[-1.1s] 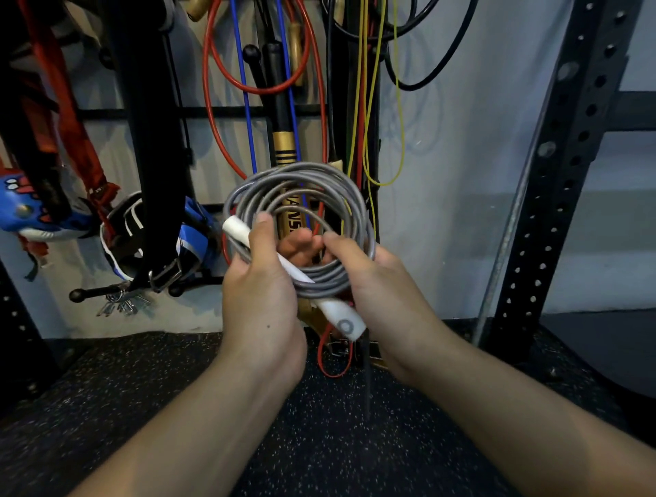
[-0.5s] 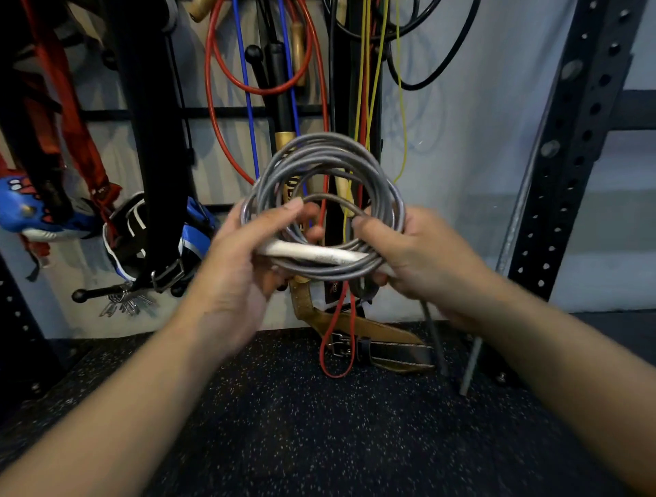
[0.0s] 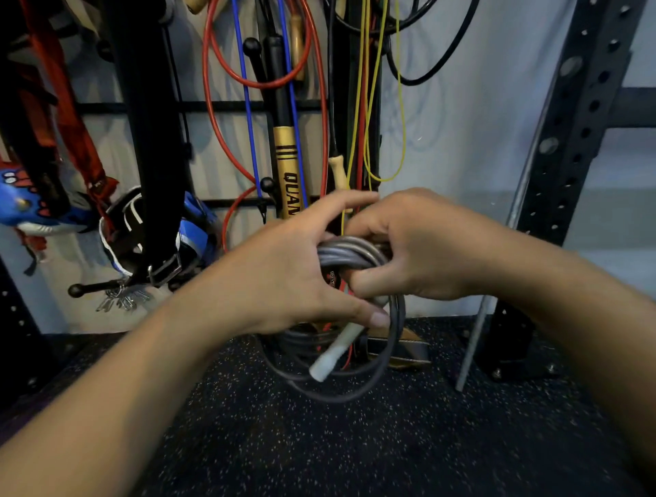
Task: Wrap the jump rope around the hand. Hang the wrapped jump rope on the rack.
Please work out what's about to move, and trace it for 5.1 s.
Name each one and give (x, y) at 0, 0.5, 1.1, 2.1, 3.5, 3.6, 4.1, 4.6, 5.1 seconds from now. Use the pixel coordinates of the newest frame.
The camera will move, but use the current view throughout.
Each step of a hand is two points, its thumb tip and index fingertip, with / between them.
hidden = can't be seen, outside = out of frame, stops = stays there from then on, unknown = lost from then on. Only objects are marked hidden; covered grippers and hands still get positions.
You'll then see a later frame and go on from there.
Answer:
coiled gray jump rope with white handle: (334, 316) (331, 314) (319, 243) (351, 329) (308, 257) (300, 246) (261, 109) outside hidden
left hand: (394, 335)/(391, 195) (367, 292)/(368, 229) (302, 195)/(299, 193) (372, 331)/(369, 286) (280, 213)/(293, 207) (271, 202)/(282, 190) (219, 29)/(240, 34) outside unknown
right hand: (353, 288)/(371, 276) (335, 192)/(358, 199) (346, 191)/(324, 227) (315, 282)/(334, 294) (321, 220)/(316, 204) (314, 212)/(306, 195) (272, 50)/(263, 49) outside unknown

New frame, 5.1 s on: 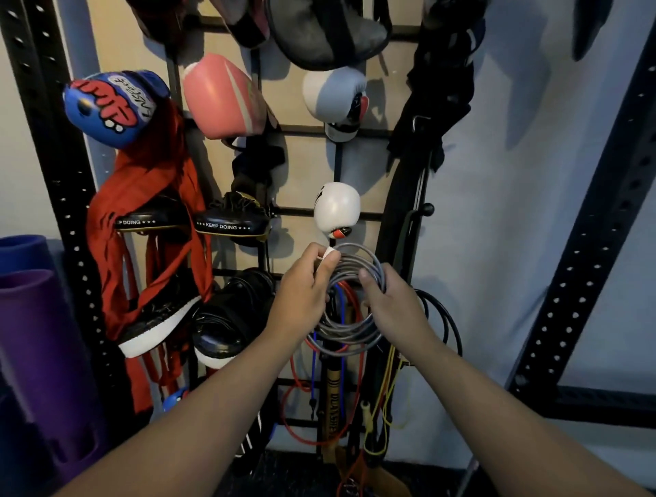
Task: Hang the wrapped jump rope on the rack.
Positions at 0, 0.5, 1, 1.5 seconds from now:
coiled gray jump rope with white handle: (346, 299) (349, 287) (331, 286) (331, 296)
left hand: (336, 252)/(337, 268) (338, 248)/(342, 259) (322, 262)/(327, 262) (327, 279)/(329, 278)
right hand: (365, 267)/(360, 276) (365, 259)/(361, 265) (341, 268)/(341, 273) (337, 281)/(339, 285)

